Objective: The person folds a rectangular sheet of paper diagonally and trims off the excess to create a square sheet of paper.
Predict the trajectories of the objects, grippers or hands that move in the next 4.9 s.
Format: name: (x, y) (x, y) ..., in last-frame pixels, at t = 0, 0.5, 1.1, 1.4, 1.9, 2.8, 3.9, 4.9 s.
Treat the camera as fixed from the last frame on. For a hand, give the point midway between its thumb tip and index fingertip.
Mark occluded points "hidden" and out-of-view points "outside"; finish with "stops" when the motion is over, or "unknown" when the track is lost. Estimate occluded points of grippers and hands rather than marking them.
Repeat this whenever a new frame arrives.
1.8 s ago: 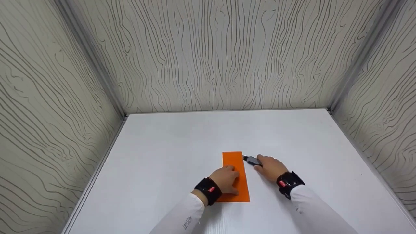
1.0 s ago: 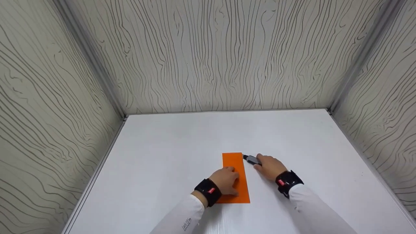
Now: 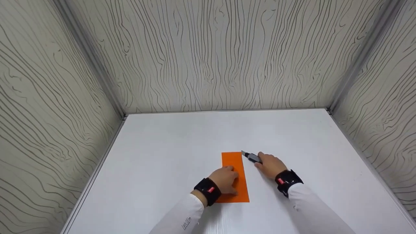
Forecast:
gray and black utility knife: (257, 160) (273, 154) (299, 160) (305, 161) (305, 162) (309, 169) stops
narrow orange paper strip: (236, 176) (236, 176) (236, 176) (236, 176) (236, 176) (236, 176) (235, 174) (253, 171)
orange square paper with diagonal crease: (220, 195) (220, 195) (220, 195) (220, 195) (220, 195) (220, 195) (221, 184) (231, 180)
left hand: (243, 192) (242, 192) (242, 192) (242, 192) (242, 192) (231, 195) (229, 200) (228, 202)
right hand: (262, 168) (278, 164) (305, 170) (309, 172) (310, 173) (278, 170) (234, 191) (249, 187)

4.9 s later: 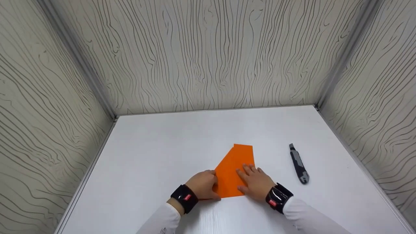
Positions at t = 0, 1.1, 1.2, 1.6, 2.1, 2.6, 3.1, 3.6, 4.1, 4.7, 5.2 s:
narrow orange paper strip: (245, 168) (266, 168) stops
orange square paper with diagonal crease: (224, 177) (225, 169) (225, 167) (224, 165) (226, 166) (228, 166) (230, 162) (229, 162) (230, 172) (230, 170) (227, 167)
left hand: (222, 200) (220, 191) (220, 189) (220, 184) (221, 186) (223, 188) (211, 176) (212, 172) (228, 173) (220, 166) (209, 163)
right hand: (242, 184) (264, 184) (262, 183) (247, 177) (240, 172) (241, 174) (246, 169) (246, 167) (241, 171) (246, 173) (255, 177)

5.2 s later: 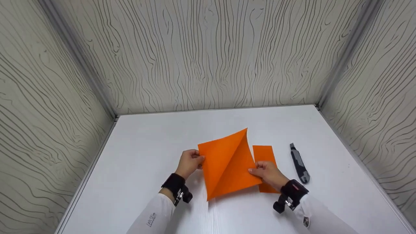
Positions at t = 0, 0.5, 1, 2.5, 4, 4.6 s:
orange square paper with diagonal crease: (227, 166) (224, 177) (222, 175) stops
left hand: (210, 162) (204, 168) (207, 168) (228, 178) (213, 199) (206, 208)
right hand: (255, 177) (252, 192) (250, 193) (236, 182) (238, 168) (240, 166)

